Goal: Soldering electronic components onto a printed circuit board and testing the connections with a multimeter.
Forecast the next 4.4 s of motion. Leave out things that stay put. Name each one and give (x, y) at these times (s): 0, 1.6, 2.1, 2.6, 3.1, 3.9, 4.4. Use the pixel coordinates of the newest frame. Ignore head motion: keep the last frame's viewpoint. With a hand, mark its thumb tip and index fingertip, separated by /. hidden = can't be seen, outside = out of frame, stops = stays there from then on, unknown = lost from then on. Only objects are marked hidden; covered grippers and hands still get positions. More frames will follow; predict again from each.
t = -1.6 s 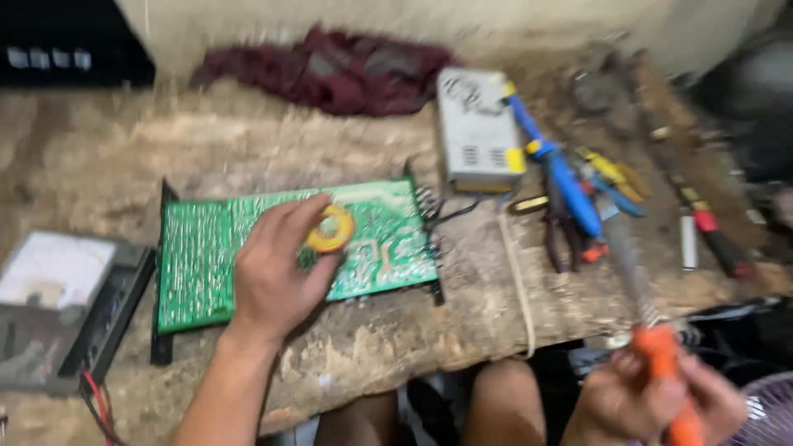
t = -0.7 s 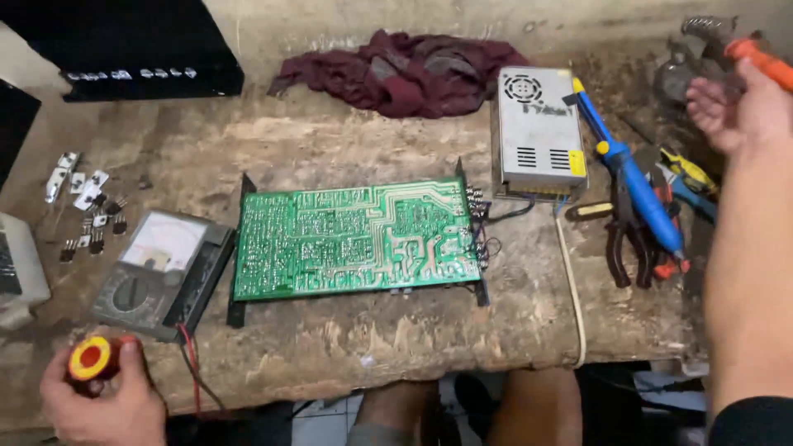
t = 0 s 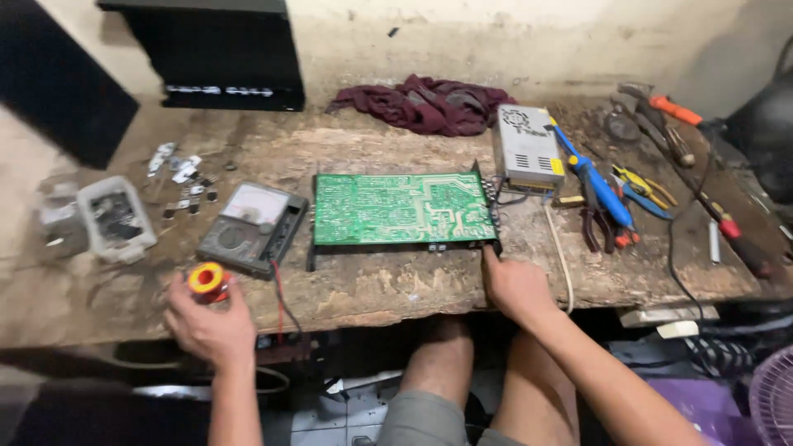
yellow and orange solder spool: (208, 282) (139, 280) stops
red multimeter probe with lead: hidden hidden hidden hidden (292, 364) (379, 358) (311, 435)
black multimeter probe with lead: hidden hidden hidden hidden (308, 358) (386, 353) (483, 305)
left hand: (231, 280)/(180, 275) (205, 291)/(188, 283) (249, 297)/(239, 294) (363, 273)/(357, 272) (319, 354)/(293, 354) (242, 363)/(293, 304) (386, 426)/(400, 430)

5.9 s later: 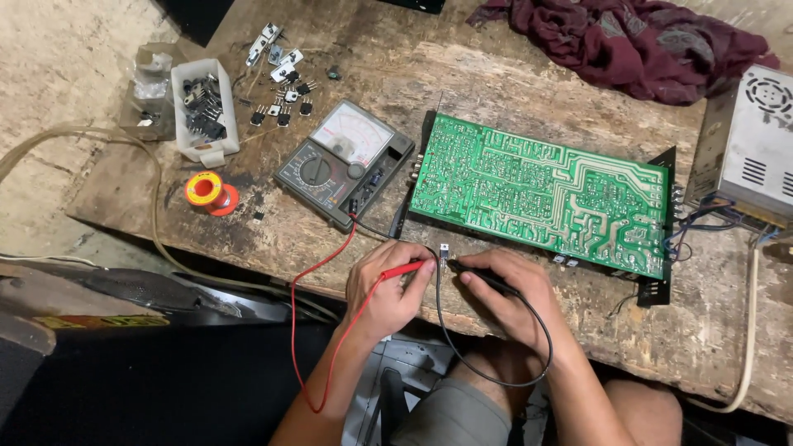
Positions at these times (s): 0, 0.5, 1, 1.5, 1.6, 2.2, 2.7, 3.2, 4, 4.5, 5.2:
red multimeter probe with lead: (400, 270) (403, 269) (402, 270) (403, 272) (404, 273) (406, 273) (405, 274) (405, 276) (345, 319) hidden hidden
black multimeter probe with lead: (483, 276) (485, 277) (489, 278) (488, 275) (487, 275) (488, 277) (491, 282) (488, 283) (393, 414) hidden hidden
left hand: (430, 260)/(427, 259) (428, 261)/(427, 260) (430, 261)/(427, 261) (430, 262)/(428, 260) (429, 262)/(429, 260) (429, 263)/(429, 262) (429, 265)/(429, 264) (428, 265)/(429, 265) (370, 312)/(370, 303) (417, 371)/(413, 356) (493, 288)/(474, 288)
right hand: (464, 276)/(460, 265) (462, 277)/(460, 268) (466, 275)/(463, 265) (466, 275)/(463, 266) (466, 275)/(463, 266) (464, 275)/(463, 267) (464, 279)/(461, 270) (462, 281)/(458, 271) (400, 411)/(413, 408) (468, 375)/(462, 361) (560, 325)/(556, 296)

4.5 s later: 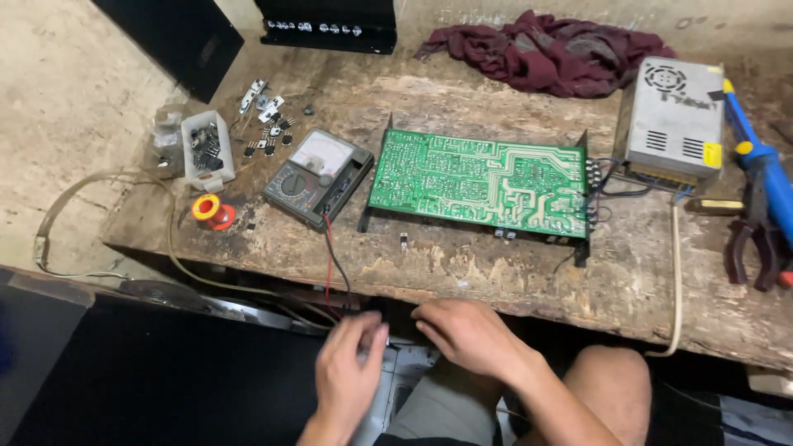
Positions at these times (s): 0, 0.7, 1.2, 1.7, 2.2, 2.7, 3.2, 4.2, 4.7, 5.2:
green printed circuit board: (480, 183) (480, 183) (480, 183) (491, 173) (512, 148) (503, 150) (509, 148) (498, 150) stops
small three-legged transistor: (404, 240) hidden hidden (592, 244) (588, 165) (578, 150) (582, 152) (591, 151) stops
left hand: (382, 335)/(379, 324) (434, 256)/(422, 259) (389, 222)/(364, 204) (379, 200)/(368, 229) (387, 155)/(370, 207) (392, 144)/(373, 191) (396, 148)/(379, 193) (389, 157)/(368, 202) stops
right hand: (418, 327)/(415, 319) (480, 272)/(475, 250) (566, 244)/(566, 238) (622, 255)/(618, 242) (617, 172)/(608, 175) (611, 156)/(609, 161) (614, 157)/(611, 163) stops

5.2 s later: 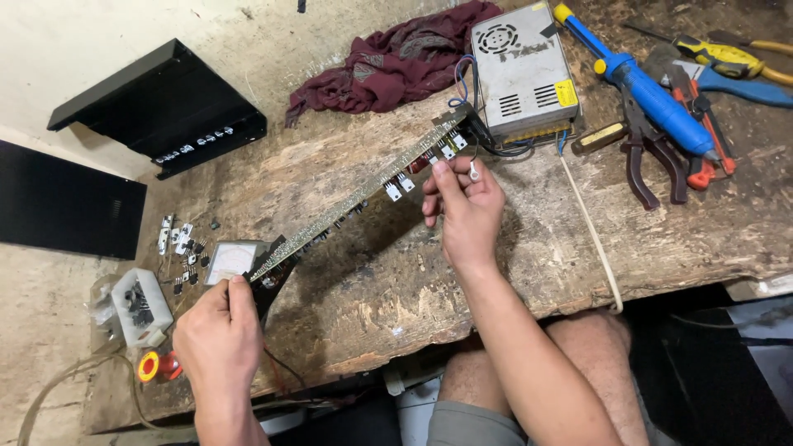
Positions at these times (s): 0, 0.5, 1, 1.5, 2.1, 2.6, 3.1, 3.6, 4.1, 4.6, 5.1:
orange-handled soldering iron: outside outside outside outside outside outside outside (512, 248) (515, 237) (500, 235) (495, 236)
green printed circuit board: (359, 196) (363, 195) (359, 229) stops
small three-legged transistor: (434, 160) (438, 169) (439, 241) (425, 266) hidden hidden hidden hidden hidden hidden hidden
left hand: (233, 279)/(233, 327) (231, 282)/(238, 332) (256, 310)/(261, 330) (280, 308)/(274, 327) (335, 318)/(337, 318) (335, 300)/(340, 309) (381, 299)/(378, 292) (441, 280)/(431, 270) (442, 272)/(440, 268) stops
right hand: (438, 167)/(441, 171) (458, 180)/(461, 173) (485, 263)/(487, 231) (465, 270)/(467, 254) (622, 146)/(606, 138) unknown

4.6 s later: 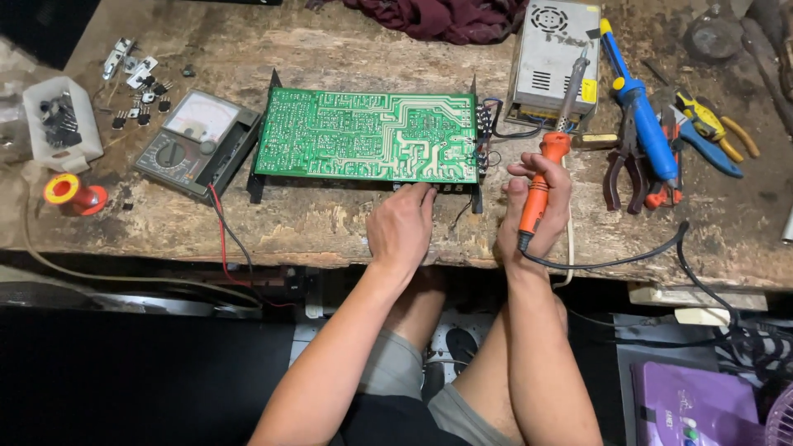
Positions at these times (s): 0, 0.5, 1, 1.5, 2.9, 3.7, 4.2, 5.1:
yellow and orange solder spool: (74, 195) (74, 195) (74, 195) (75, 189) (397, 239) (399, 175) (405, 178) (408, 181)
orange-handled soldering iron: (554, 149) (550, 148) (552, 149) (548, 149) (462, 214) (498, 230) (497, 236) (482, 226)
left hand: (435, 198)/(433, 199) (433, 198)/(431, 197) (213, 113)/(202, 127) (99, 198)/(23, 182) (412, 235)/(384, 209) (394, 159)/(390, 140) (406, 163)/(395, 145) (404, 169)/(398, 149)
right hand: (520, 179)/(535, 161) (516, 180)/(531, 160) (526, 180)/(545, 160) (525, 177)/(548, 157) (445, 252)/(451, 238) (534, 257)/(531, 253) (534, 280)/(534, 269) (512, 264)/(512, 254)

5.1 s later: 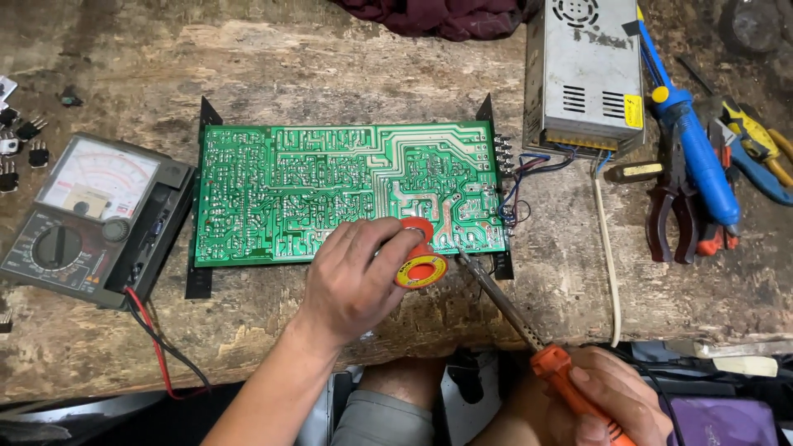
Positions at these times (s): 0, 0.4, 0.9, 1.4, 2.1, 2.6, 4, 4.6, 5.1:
yellow and orange solder spool: (419, 255) (414, 257) (418, 254) (415, 253) (426, 254) (430, 252) (424, 248) (206, 303) hidden
orange-handled soldering iron: (553, 364) (552, 368) (541, 368) (539, 376) (540, 372) (541, 371) (554, 373) outside outside
left hand: (418, 254)/(412, 234) (423, 254)/(408, 234) (418, 249)/(411, 232) (421, 250)/(408, 231) (425, 252)/(420, 233) (415, 250)/(426, 231) (427, 242)/(416, 224) (261, 289)/(178, 260) unknown
right hand: (596, 414)/(581, 377) (592, 429)/(581, 381) (569, 425)/(568, 385) (556, 431)/(557, 390) (565, 429)/(566, 390) (567, 423)/(565, 388) (585, 438)/(584, 388) outside outside

